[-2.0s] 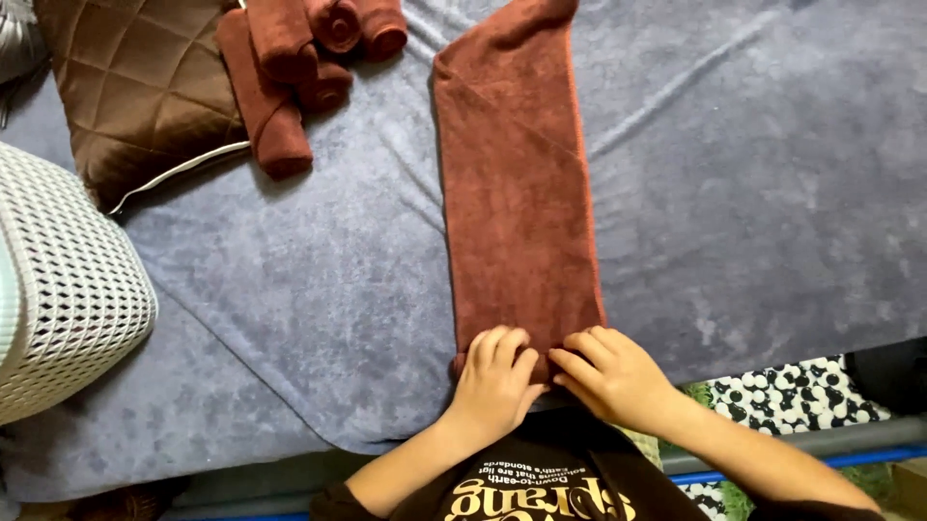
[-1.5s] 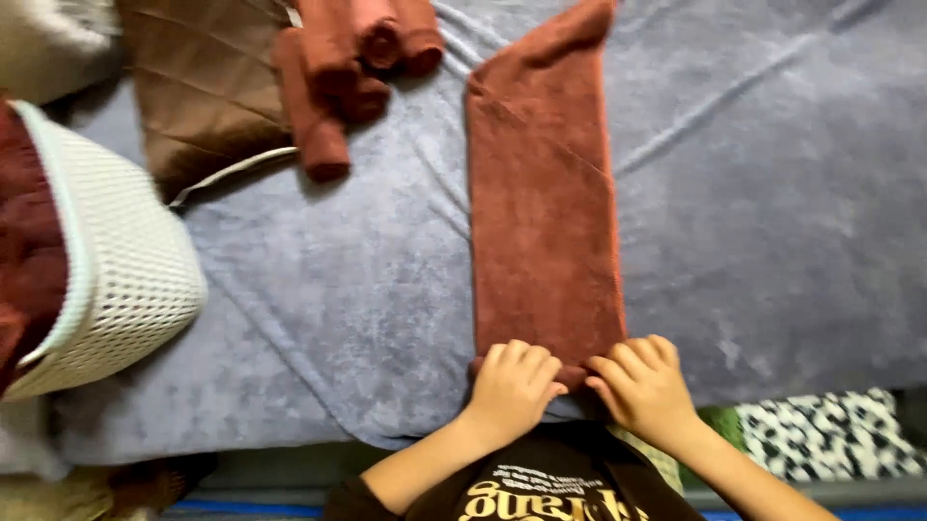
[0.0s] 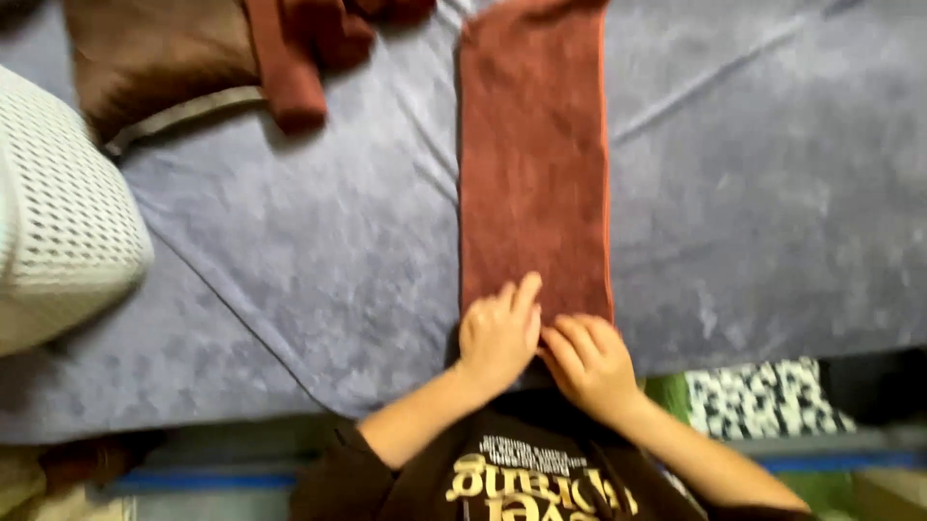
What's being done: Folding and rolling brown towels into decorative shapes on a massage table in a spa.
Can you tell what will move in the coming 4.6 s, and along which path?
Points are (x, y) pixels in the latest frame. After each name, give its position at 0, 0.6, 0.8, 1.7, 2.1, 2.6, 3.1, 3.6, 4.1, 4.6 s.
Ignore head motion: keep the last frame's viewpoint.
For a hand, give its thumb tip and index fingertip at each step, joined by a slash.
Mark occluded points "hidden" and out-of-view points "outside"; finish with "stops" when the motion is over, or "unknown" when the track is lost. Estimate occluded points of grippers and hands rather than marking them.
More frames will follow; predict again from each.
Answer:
reddish-brown towel: (535, 166) (533, 229) (533, 231) (531, 225) (533, 224) (532, 222) (531, 225) (533, 218) (532, 161) (535, 161)
left hand: (538, 308)/(537, 275) (538, 323)/(523, 330) (539, 313)/(517, 326) (535, 300)/(514, 312) (524, 299)/(505, 304) (525, 299)/(507, 297) (481, 287)/(467, 271) (529, 298)/(516, 294) (531, 297)/(522, 283) (548, 317)/(527, 310)
right hand: (539, 343)/(543, 330) (538, 341)/(548, 326) (551, 338)/(555, 323) (599, 309)/(591, 293) (547, 324)/(555, 313) (541, 340)/(545, 321) (545, 313)/(562, 316) (549, 309)/(567, 314) (548, 328)/(547, 325) (551, 321)/(553, 307)

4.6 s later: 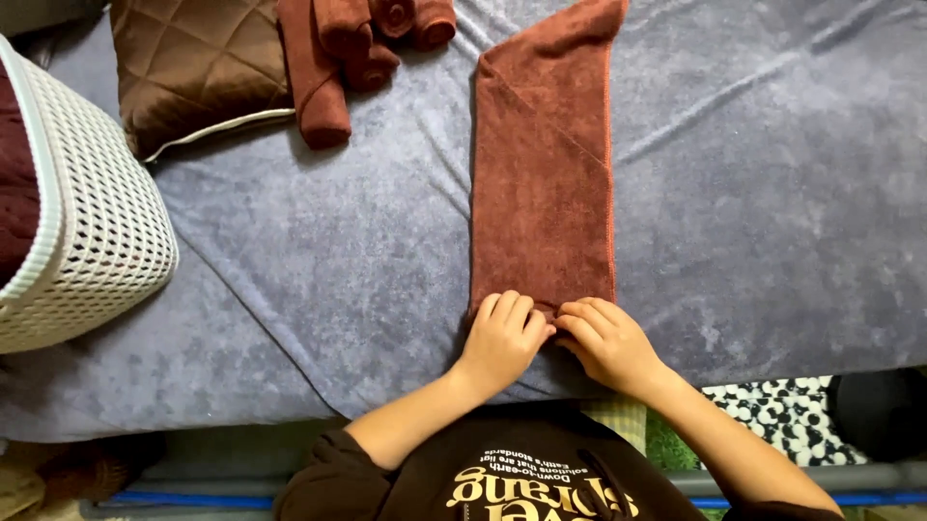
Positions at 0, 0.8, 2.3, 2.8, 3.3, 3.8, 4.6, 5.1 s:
reddish-brown towel: (543, 181) (544, 170) (540, 217) (536, 214) (552, 211) (544, 166) (542, 196) (539, 207)
left hand: (553, 326)/(534, 320) (557, 317)/(531, 303) (544, 280)/(533, 267) (541, 279)/(533, 260) (549, 235)/(566, 191) (536, 294)/(507, 295) (527, 308)/(517, 290) (516, 290)/(504, 291)
right hand: (556, 332)/(558, 318) (557, 321)/(558, 301) (563, 286)/(580, 300) (544, 299)/(548, 300) (527, 314)/(546, 293) (533, 323)/(547, 299) (540, 322)/(547, 298) (551, 320)/(559, 289)

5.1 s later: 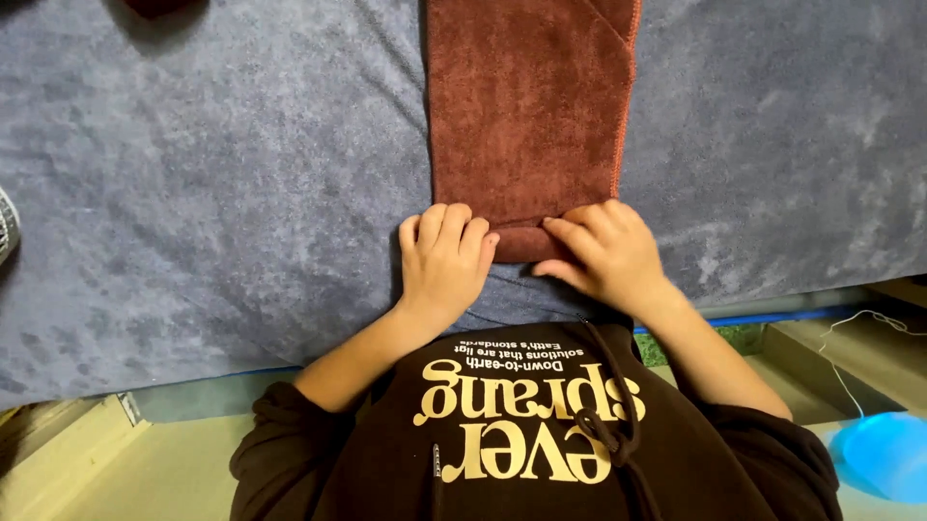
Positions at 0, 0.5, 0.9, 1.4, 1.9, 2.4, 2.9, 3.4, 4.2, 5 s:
reddish-brown towel: (527, 109) (528, 93) (529, 72) (526, 73) (525, 85) (527, 89) (526, 73) (548, 95) (525, 107) (530, 59)
left hand: (497, 235)/(480, 230) (481, 214)/(471, 222) (464, 196)/(456, 187) (504, 209)/(500, 202) (492, 177)/(488, 164) (517, 186)/(516, 167) (524, 186)/(521, 164) (537, 92)/(564, 16) (500, 203)/(475, 211) (523, 181)/(502, 186)
right hand: (537, 262)/(548, 223) (517, 255)/(535, 217) (545, 221)/(563, 191) (519, 228)/(538, 218) (521, 235)/(536, 206) (567, 186)/(578, 187) (529, 228)/(549, 199) (527, 232)/(553, 207) (594, 157)/(606, 178) (551, 193)/(560, 187)

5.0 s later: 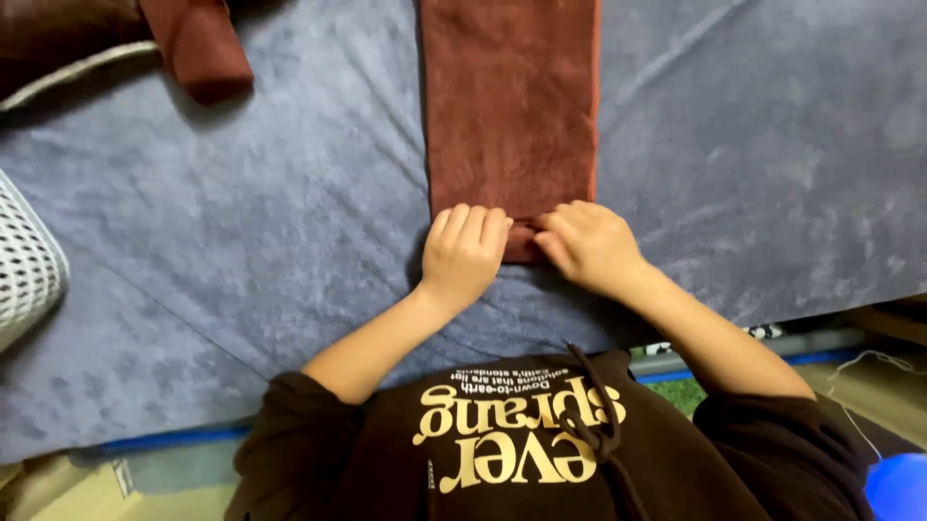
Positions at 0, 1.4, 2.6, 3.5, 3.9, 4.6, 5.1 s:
reddish-brown towel: (511, 123) (510, 84) (508, 66) (508, 60) (510, 54) stops
left hand: (510, 220)/(492, 226) (528, 206)/(521, 199) (505, 170)/(499, 149) (519, 169)/(512, 151) (505, 147)/(496, 110) (508, 141)/(494, 115) (500, 126)/(498, 95)
right hand: (536, 232)/(544, 228) (532, 204)/(547, 215) (529, 200)/(534, 187) (532, 176)/(549, 183) (536, 168)/(545, 173) (521, 156)/(539, 164) (523, 149)/(540, 154)

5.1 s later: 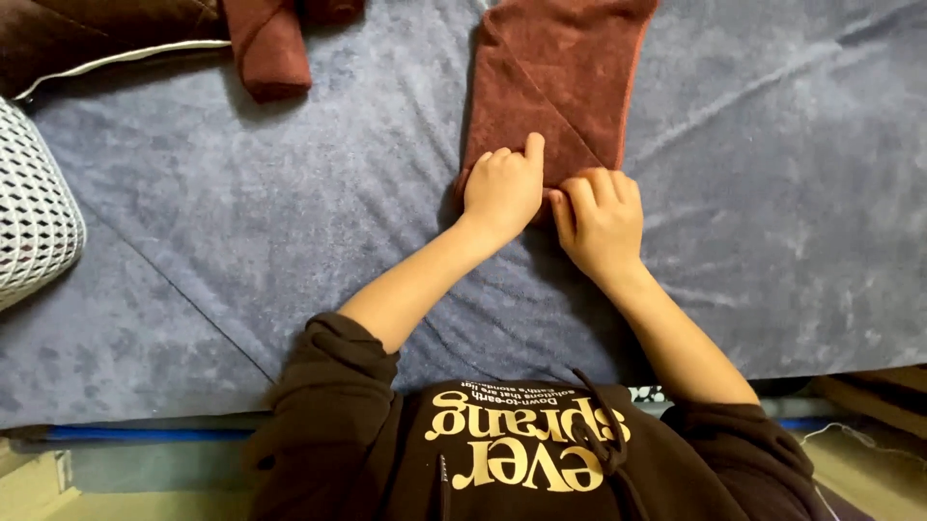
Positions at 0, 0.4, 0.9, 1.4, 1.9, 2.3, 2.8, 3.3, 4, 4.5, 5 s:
reddish-brown towel: (552, 101) (558, 85) (563, 79) (558, 73) (558, 68) (555, 69) (565, 61) (565, 71) (568, 59) (569, 81) (521, 243)
left hand: (532, 165)/(534, 138) (549, 162)/(544, 146) (564, 163)/(555, 146) (551, 147)/(546, 118) (533, 125)/(534, 90) (548, 120)/(550, 104) (542, 106)/(535, 92) (521, 20)/(502, 56) (572, 151)/(545, 127) (541, 193)/(526, 132) (488, 313)/(486, 318)
right hand: (554, 189)/(568, 195) (561, 175)/(576, 190) (563, 165)/(577, 182) (560, 164)/(575, 175) (557, 173)/(570, 155) (576, 138)/(589, 153) (556, 162)/(568, 143) (558, 151)/(573, 149) (554, 151)/(566, 140) (664, 19)/(657, 40) (612, 90)/(645, 70)

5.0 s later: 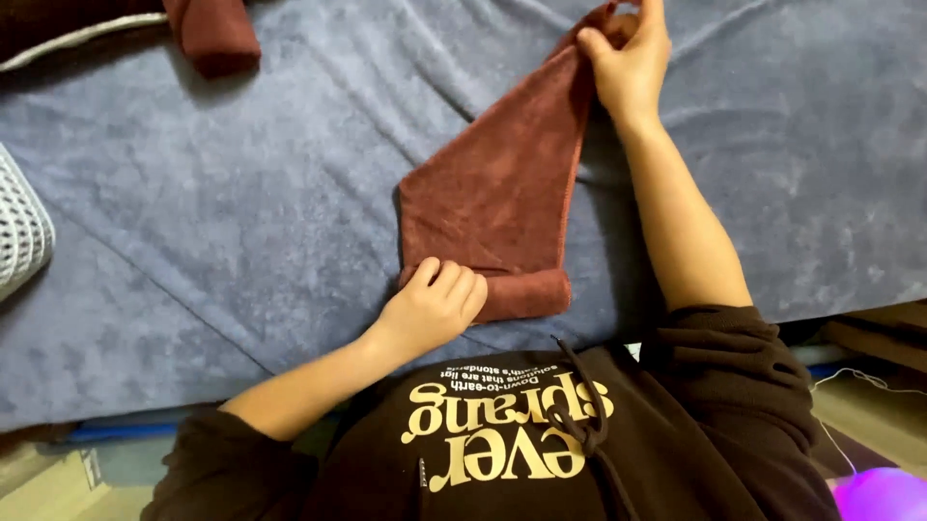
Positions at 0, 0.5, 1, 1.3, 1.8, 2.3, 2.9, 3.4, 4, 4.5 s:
reddish-brown towel: (497, 205) (488, 203) (491, 205) (490, 208) (487, 211) (486, 210) (494, 199) (495, 194) (498, 181) (504, 163)
left hand: (464, 279)/(464, 285) (482, 320)/(475, 271) (481, 324)/(473, 277) (480, 300)/(475, 285) (408, 162)/(438, 140) (471, 282)/(457, 284) (460, 242)/(447, 245) (479, 266)/(472, 254) (471, 213)/(463, 195) (465, 193)/(459, 164)
right hand: (584, 32)/(617, 5) (493, 180)/(485, 135) (517, 249)/(506, 221) (494, 330)/(488, 290) (493, 326)/(486, 292) (513, 300)/(504, 281) (518, 261)/(526, 264) (491, 285)/(501, 262) (493, 261)/(498, 245) (507, 241)/(507, 215)

